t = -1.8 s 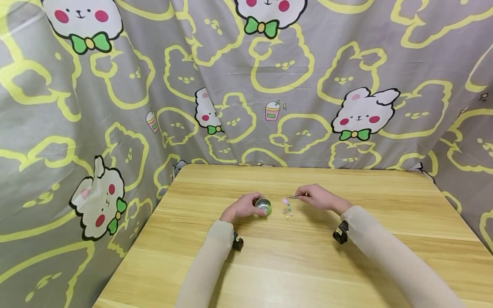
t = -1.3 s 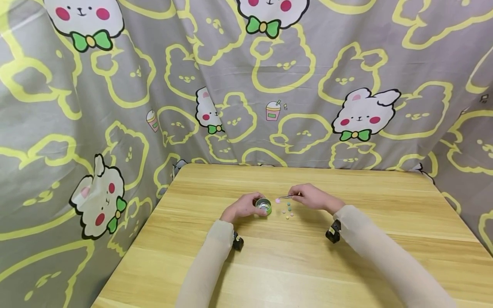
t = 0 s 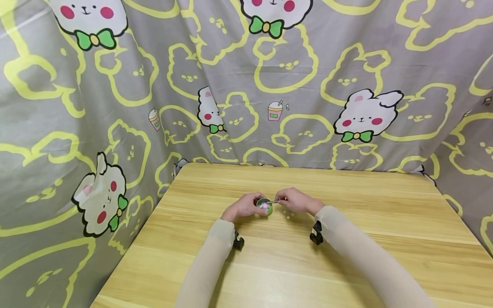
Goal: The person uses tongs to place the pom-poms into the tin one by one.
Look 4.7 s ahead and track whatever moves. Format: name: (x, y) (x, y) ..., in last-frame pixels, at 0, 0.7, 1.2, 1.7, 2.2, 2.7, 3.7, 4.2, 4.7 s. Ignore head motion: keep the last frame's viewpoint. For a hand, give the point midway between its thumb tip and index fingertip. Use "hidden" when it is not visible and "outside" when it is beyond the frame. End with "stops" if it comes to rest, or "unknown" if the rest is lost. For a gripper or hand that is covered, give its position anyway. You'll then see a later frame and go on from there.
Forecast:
metal tongs: (273, 202) (273, 202) (274, 202) (277, 202) (281, 201) (284, 200) (294, 199) (299, 199) (300, 199)
right hand: (277, 203) (277, 204) (278, 203) (281, 203) (284, 202) (287, 201) (297, 201) (303, 202) (302, 202)

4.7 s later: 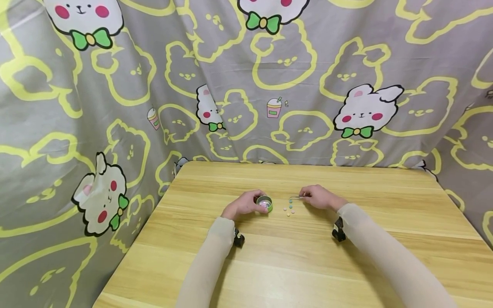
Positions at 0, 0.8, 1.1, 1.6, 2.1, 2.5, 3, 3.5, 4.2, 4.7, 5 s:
metal tongs: (300, 197) (301, 198) (302, 197) (304, 195) (298, 192) (291, 189) (281, 190) (278, 193) (276, 196) (277, 197) (282, 196)
small green pom-pom: (290, 203) (292, 202) (293, 200) (294, 196) (288, 193) (280, 192) (270, 193) (268, 197) (266, 201) hidden hidden
right hand: (302, 200) (304, 201) (304, 200) (306, 196) (300, 194) (293, 191) (283, 192) (279, 196) stops

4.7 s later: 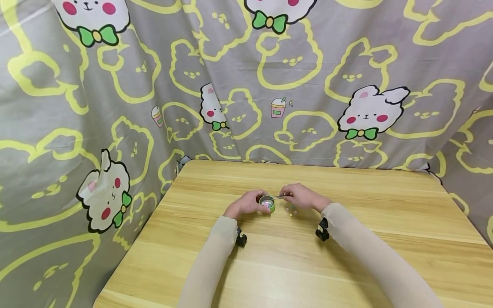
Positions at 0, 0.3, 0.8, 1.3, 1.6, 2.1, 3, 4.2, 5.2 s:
metal tongs: (280, 197) (285, 196) (300, 195) (306, 204) (306, 207) (306, 208) (306, 209) (304, 201) (293, 195)
small peach pom-pom: (295, 212) (295, 212) (295, 212) (295, 212) (295, 212) (295, 212) (296, 211) (293, 202) (281, 197)
right hand: (282, 199) (285, 198) (300, 199) (310, 207) (310, 210) (309, 211) (309, 212) (307, 203) (294, 197)

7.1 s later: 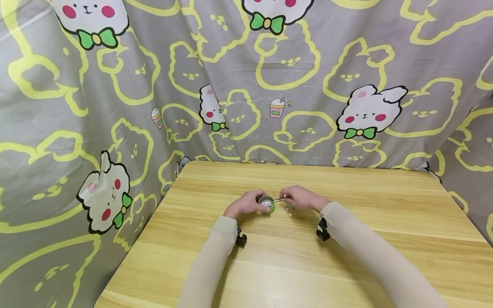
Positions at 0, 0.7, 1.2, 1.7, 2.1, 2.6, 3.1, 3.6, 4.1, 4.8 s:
metal tongs: (281, 199) (293, 196) (302, 200) (302, 202) (302, 203) (302, 202) (303, 202) (302, 203) (302, 201) (301, 195)
right hand: (282, 202) (295, 199) (303, 202) (305, 204) (305, 205) (304, 205) (306, 205) (304, 205) (305, 204) (304, 197)

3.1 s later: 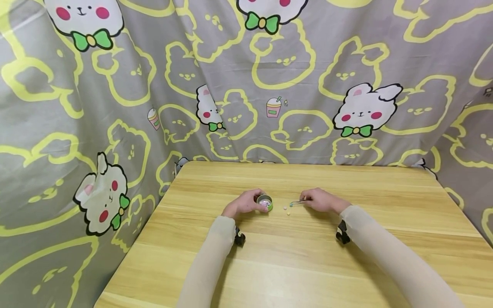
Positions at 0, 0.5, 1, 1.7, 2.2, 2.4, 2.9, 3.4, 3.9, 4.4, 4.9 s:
metal tongs: (300, 201) (299, 201) (299, 200) (299, 194) (295, 190) (293, 189) (285, 189) (277, 190) (274, 192) stops
small teal pom-pom: (291, 204) (290, 205) (290, 203) (289, 196) (285, 193) (283, 191) (274, 192) (267, 193) (263, 196) (263, 198) (268, 204)
right hand: (303, 204) (302, 204) (302, 202) (301, 196) (297, 192) (295, 191) (286, 191) (279, 192) (276, 195) stops

